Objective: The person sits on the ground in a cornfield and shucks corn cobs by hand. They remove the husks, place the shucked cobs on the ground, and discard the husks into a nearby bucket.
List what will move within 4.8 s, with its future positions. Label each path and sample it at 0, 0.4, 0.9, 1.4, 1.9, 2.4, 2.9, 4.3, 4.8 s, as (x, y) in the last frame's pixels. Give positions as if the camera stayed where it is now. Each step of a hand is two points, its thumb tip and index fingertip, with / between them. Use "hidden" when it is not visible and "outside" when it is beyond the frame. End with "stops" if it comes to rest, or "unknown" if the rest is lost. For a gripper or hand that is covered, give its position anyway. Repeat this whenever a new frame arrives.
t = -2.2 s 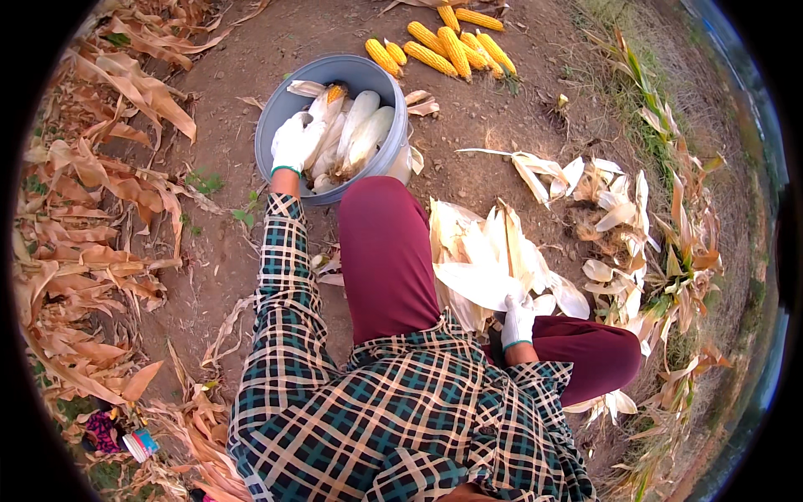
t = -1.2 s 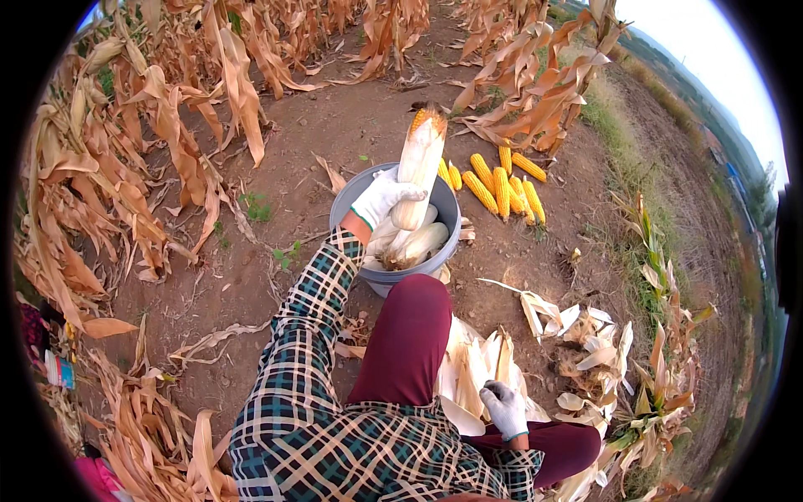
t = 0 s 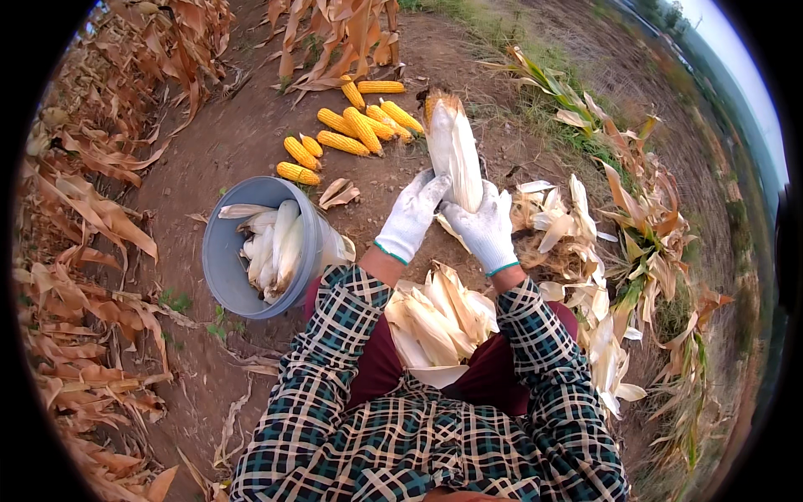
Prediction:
large ear of yellow corn: (453, 153) (428, 173) (458, 190) (459, 191) (445, 189) (399, 168) (401, 178) (441, 189) (380, 183)
broad pale husk leaf: hidden hidden hidden (471, 188) (460, 188) (454, 244) (475, 236) (520, 178) (441, 322)
left hand: (444, 177)/(447, 170) (443, 194)/(442, 175) (466, 216)/(467, 188) (436, 176)/(463, 172) (424, 169)/(450, 165) (381, 140)/(397, 140) (389, 155)/(404, 158) (437, 176)/(453, 177) (367, 169)/(392, 166)
right hand: (450, 207)/(476, 185) (480, 184)/(482, 170) (473, 195)/(478, 190) (492, 185)/(489, 180) (463, 207)/(459, 189) (458, 277)/(459, 260) (446, 227)/(451, 186) (507, 200)/(490, 220) (445, 342)/(460, 345)

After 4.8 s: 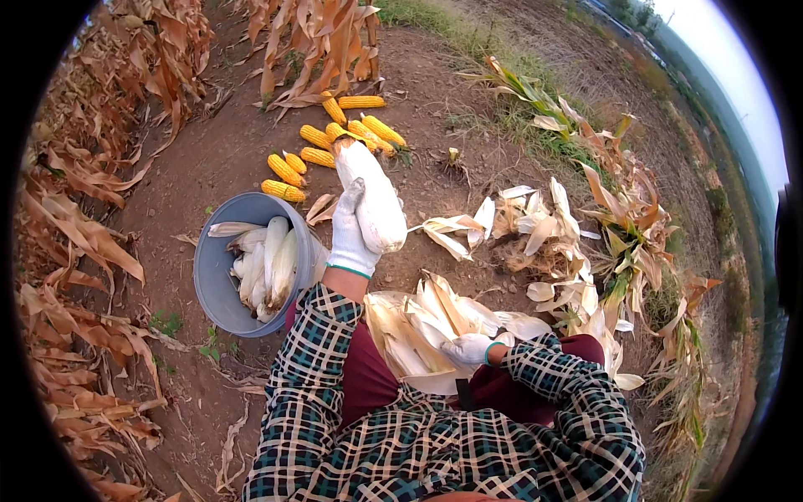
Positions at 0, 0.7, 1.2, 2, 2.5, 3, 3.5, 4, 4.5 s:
large ear of yellow corn: (369, 195) (423, 196) (451, 182) (428, 184) (437, 192) (365, 177) (333, 191) (376, 198) (398, 189)
broad pale husk leaf: hidden hidden hidden hidden (468, 188) (466, 189) (404, 142) (469, 211) (466, 166)
left hand: (357, 181)/(379, 177) (410, 193)/(420, 184) (433, 205)/(434, 193) (444, 216)/(410, 182) (448, 221)/(428, 189) (374, 178)/(366, 171) (316, 177)/(333, 169) (357, 183)/(384, 174) (372, 186)/(400, 176)
right hand: (440, 347)/(455, 350) (433, 219)/(420, 210) (446, 207)/(459, 197) (444, 193)/(455, 184) (469, 191)/(460, 184) (492, 185)/(478, 179) (433, 225)/(449, 188) (422, 206)/(403, 189) (455, 192)/(445, 206)

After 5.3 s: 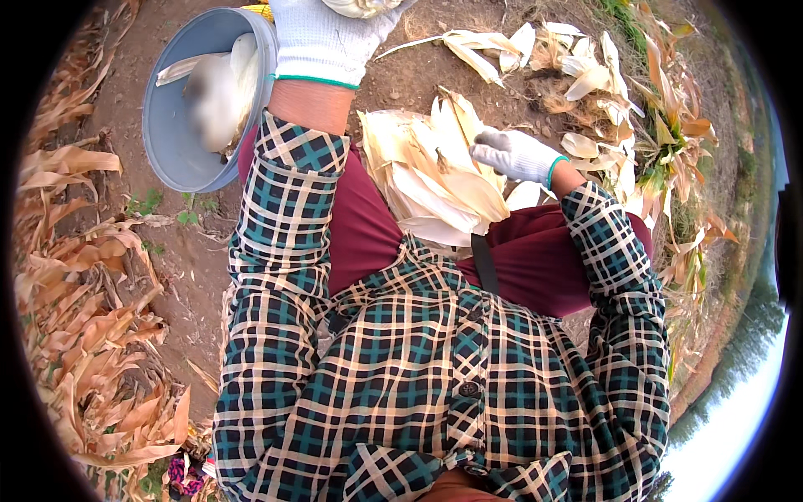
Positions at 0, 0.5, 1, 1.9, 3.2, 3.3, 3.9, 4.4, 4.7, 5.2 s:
large ear of yellow corn: (361, 5) outside outside (495, 20) outside outside outside outside outside outside
tuft of brown corn silk: hidden hidden outside (606, 8) hidden hidden hidden hidden hidden hidden
left hand: outside outside outside (478, 67)/(453, 1) outside outside outside outside outside outside
right hand: (471, 149)/(480, 147) outside (480, 10)/outside (665, 27)/(654, 7) outside outside (440, 12)/outside outside outside (567, 0)/outside

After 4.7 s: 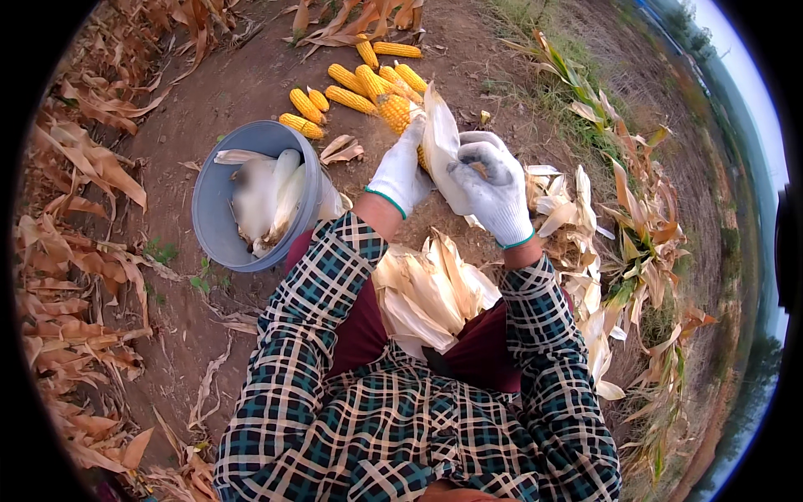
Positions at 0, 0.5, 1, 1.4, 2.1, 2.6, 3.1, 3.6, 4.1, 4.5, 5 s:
large ear of yellow corn: (414, 136) (407, 132) (419, 140) (437, 146) (384, 130) (399, 140) (424, 137) (467, 141) (504, 134) (500, 130) (461, 153)
thin white husk leaf: (443, 148) (482, 133) (429, 159) (480, 125) (549, 192) (532, 209) hidden hidden hidden hidden hidden
left hand: (416, 119)/(432, 122) (384, 98)/(402, 104) (416, 117)/(440, 124) (424, 115)/(445, 115) (354, 96)/(379, 93) (359, 91)/(380, 88) (382, 102)/(412, 101) (437, 122)/(442, 126) (428, 100)/(417, 92) (479, 124)/(512, 154) (422, 87)/(426, 93)
right hand: (452, 171)/(459, 158) (499, 185)/(502, 128) (420, 210)/(415, 181) (504, 167)/(472, 183) (555, 199)/(559, 193) (534, 212)/(532, 209) (500, 208)/(495, 199) (480, 165)/(477, 153) (511, 169)/(533, 145) (525, 152)/(512, 143) (477, 197)/(498, 156)

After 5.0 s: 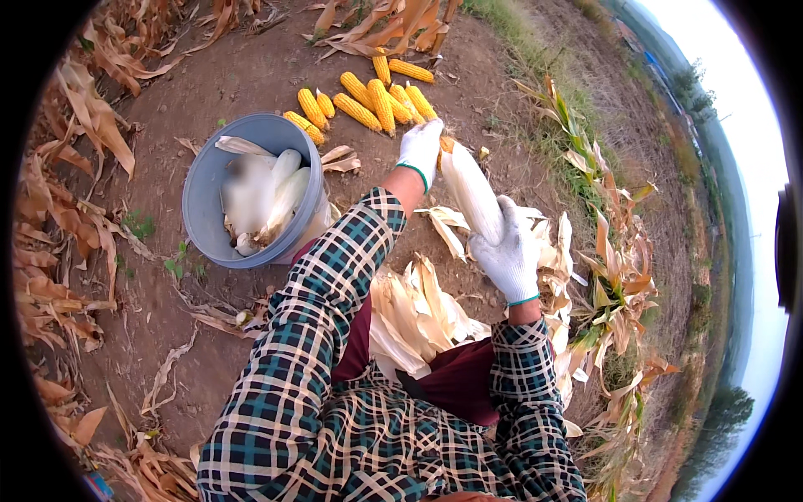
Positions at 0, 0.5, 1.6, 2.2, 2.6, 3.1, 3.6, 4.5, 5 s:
large ear of yellow corn: (472, 190) (541, 181) (558, 179) (520, 161) (461, 174) (482, 199) (431, 150) (445, 171) (468, 182)
thin white husk leaf: hidden hidden hidden hidden hidden (489, 199) (543, 193) (522, 288) (575, 214)
left hand: (444, 118)/(445, 124) (393, 163)/(381, 152) (396, 117)/(395, 98) (460, 124)/(472, 143) (447, 127)/(478, 144) (497, 200)/(491, 182) (417, 116)/(425, 118) (439, 130)/(451, 136) (460, 139)/(477, 147)
right hand: (480, 234)/(506, 199) (558, 222)/(562, 199) (564, 200)/(561, 190) (515, 200)/(536, 185) (507, 209)/(514, 190) (506, 200)/(507, 206) (580, 210)/(573, 208) (462, 251)/(446, 223) (564, 205)/(544, 233)

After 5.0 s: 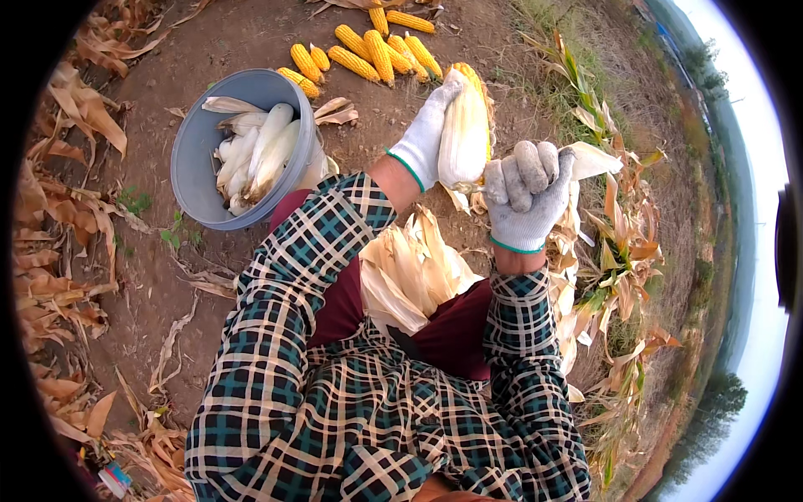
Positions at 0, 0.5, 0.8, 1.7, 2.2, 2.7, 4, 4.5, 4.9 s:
large ear of yellow corn: (465, 125) (443, 122) (408, 125) (449, 121) (457, 163) (398, 89) (449, 146) (400, 107) (396, 107)
thin white husk leaf: (585, 162) (423, 163) (408, 266) hidden hidden hidden hidden hidden hidden
narrow cream husk leaf: hidden hidden hidden hidden (456, 199) (501, 155) (538, 154) (504, 158) (525, 162)
left hand: (455, 80)/(475, 89) (455, 36)/(424, 26) (448, 33)/(427, 28) (437, 80)/(459, 82) (476, 120)/(477, 134) (357, 49)/(376, 57) (439, 82)/(457, 97) (370, 41)/(411, 61) (364, 42)/(399, 60)
right hand: (573, 152)/(550, 182) (407, 191)/(410, 210) (408, 292)/(414, 282) (455, 170)/(459, 150) (483, 167)/(485, 158) (562, 203)/(562, 209) (536, 168)/(526, 182) (497, 175)/(494, 160) (552, 149)/(527, 147)

